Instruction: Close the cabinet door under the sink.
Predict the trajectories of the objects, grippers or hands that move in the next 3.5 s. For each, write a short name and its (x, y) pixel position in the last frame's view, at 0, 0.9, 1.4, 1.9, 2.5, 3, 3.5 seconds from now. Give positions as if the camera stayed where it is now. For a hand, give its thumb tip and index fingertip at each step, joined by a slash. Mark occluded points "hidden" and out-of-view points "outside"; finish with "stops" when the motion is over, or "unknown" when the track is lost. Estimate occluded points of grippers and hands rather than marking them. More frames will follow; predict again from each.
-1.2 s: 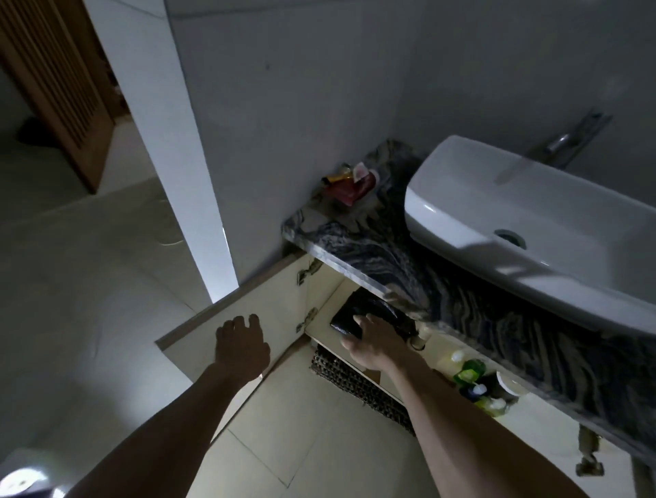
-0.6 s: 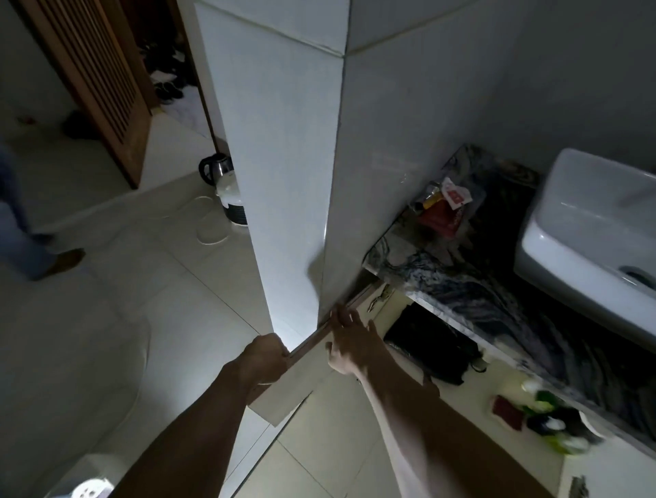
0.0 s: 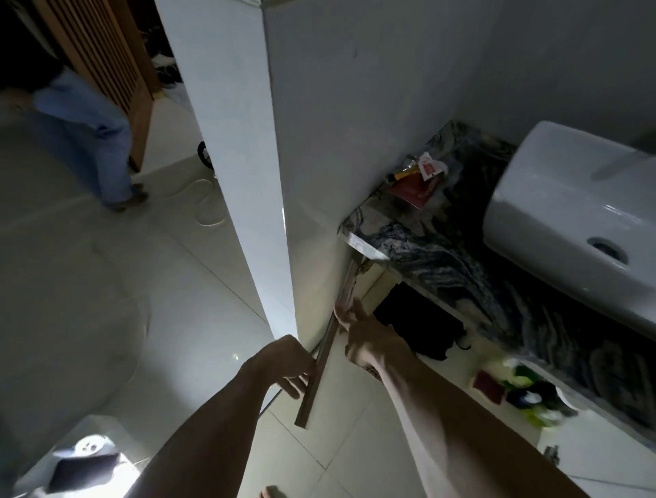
light wood cabinet door: (328, 344) (399, 321) (412, 330) stops
light wood cabinet door: (605, 462) (605, 462) (605, 462) outside outside (529, 452) (550, 448)
left hand: (313, 371)/(312, 378) (456, 336)/(465, 344) (482, 382)/(480, 376) outside outside (520, 447)/(494, 428) (506, 377)/(515, 380)
right hand: (358, 340)/(335, 303) (494, 350)/(484, 374) (529, 406)/(532, 393) outside outside outside/(612, 489) (544, 468)/(551, 418)

